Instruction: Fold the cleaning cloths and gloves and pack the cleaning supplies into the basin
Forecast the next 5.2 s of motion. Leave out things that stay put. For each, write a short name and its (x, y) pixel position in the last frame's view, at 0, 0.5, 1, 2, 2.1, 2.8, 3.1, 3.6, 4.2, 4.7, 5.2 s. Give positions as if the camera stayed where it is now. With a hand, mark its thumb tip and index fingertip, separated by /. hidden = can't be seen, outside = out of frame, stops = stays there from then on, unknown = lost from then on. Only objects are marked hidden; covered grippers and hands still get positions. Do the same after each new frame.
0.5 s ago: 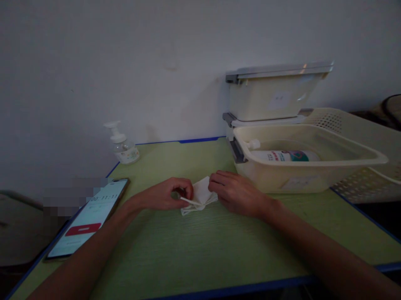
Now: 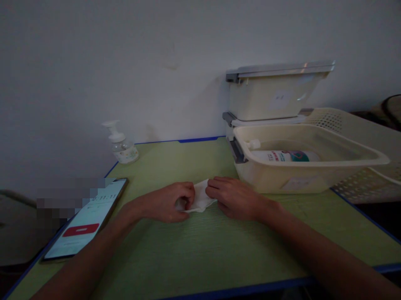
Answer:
left hand: (185, 214)/(186, 211) (193, 213)/(189, 210) (195, 207)/(190, 210) (192, 207)/(189, 210) (190, 208)/(190, 212) (199, 211)/(194, 216) (199, 210)/(194, 210) (191, 215)/(191, 211) (188, 213)/(189, 188) (188, 212)/(193, 190) (187, 207)/(195, 185)
right hand: (220, 198)/(212, 200) (214, 204)/(210, 201) (201, 211)/(201, 205) (201, 200)/(205, 206) (201, 200)/(203, 206) (202, 207)/(204, 212) (205, 205)/(205, 208) (204, 201)/(206, 200) (206, 203)/(203, 173) (208, 207)/(201, 175) (209, 206)/(205, 189)

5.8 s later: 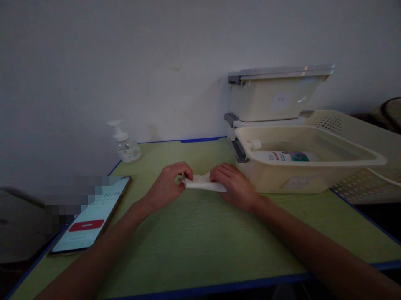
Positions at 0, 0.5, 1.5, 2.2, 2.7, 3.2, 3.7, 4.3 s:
white cleaning cloth and glove bundle: (202, 182) (202, 198) (203, 198) (202, 198) (199, 197) (202, 197) (205, 199) (204, 200)
left hand: (185, 181)/(191, 181) (178, 195)/(193, 200) (193, 199)/(198, 193) (192, 199)/(200, 193) (193, 189)/(197, 179) (194, 201)/(198, 176) (201, 204)/(198, 169) (199, 204)/(203, 197)
right hand: (220, 185)/(211, 184) (221, 193)/(210, 198) (211, 197)/(206, 191) (214, 205)/(208, 198) (216, 203)/(210, 202) (212, 186)/(212, 189) (210, 192)/(199, 187) (219, 192)/(204, 190)

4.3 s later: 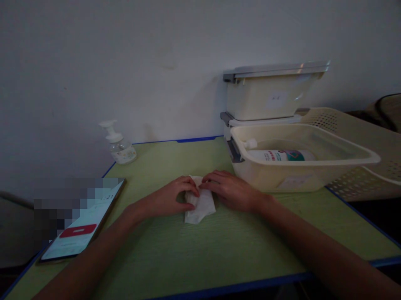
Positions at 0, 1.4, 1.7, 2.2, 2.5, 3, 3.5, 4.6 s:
white cleaning cloth and glove bundle: (200, 201) (198, 184) (199, 184) (199, 186) (198, 188) (198, 187) (200, 186) (263, 137)
left hand: (194, 205)/(198, 198) (195, 178)/(193, 176) (195, 177)/(190, 171) (194, 177)/(197, 177) (196, 179)/(200, 183) (201, 193)/(200, 183) (195, 187)/(198, 184) (256, 139)/(250, 139)
right hand: (215, 193)/(200, 191) (207, 181)/(204, 175) (208, 181)/(204, 173) (208, 181)/(203, 180) (205, 182)/(200, 185) (204, 193)/(202, 186) (203, 189)/(202, 183) (274, 137)/(266, 133)

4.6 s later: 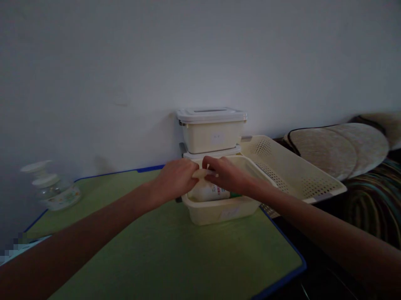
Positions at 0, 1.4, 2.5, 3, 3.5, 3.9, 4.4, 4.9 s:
white cleaning cloth and glove bundle: (202, 174) (204, 203) hidden hidden hidden (204, 202) stops
left hand: (195, 177)/(193, 175) (198, 199)/(198, 198) (199, 202)/(202, 221) (197, 206)/(200, 221) (198, 204)/(200, 219) (196, 192)/(204, 201) (63, 156)/(36, 155) (75, 178)/(40, 180)
right hand: (209, 175)/(203, 171) (212, 208)/(201, 209) (213, 203)/(214, 204) (212, 203)/(213, 206) (212, 202)/(211, 204) (212, 201)/(213, 206) (212, 198)/(214, 202) (209, 195)/(213, 200)

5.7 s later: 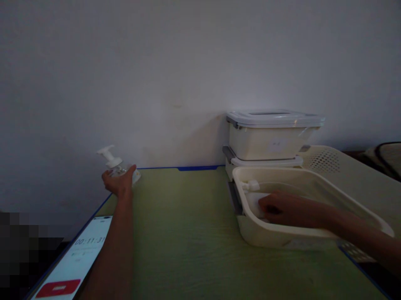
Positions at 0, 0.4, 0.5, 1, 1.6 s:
clear soap bottle with white pump: (120, 170) (137, 140) (152, 137) (235, 162) (260, 181)
left hand: (135, 165)/(112, 173) (146, 134)/(134, 139) (159, 132)/(149, 134) (246, 168)/(229, 153) (280, 197)/(253, 168)
right hand: (269, 213)/(275, 220) (268, 210)/(275, 218) (267, 209)/(274, 218) (267, 193)/(260, 193) (266, 205)/(257, 168)

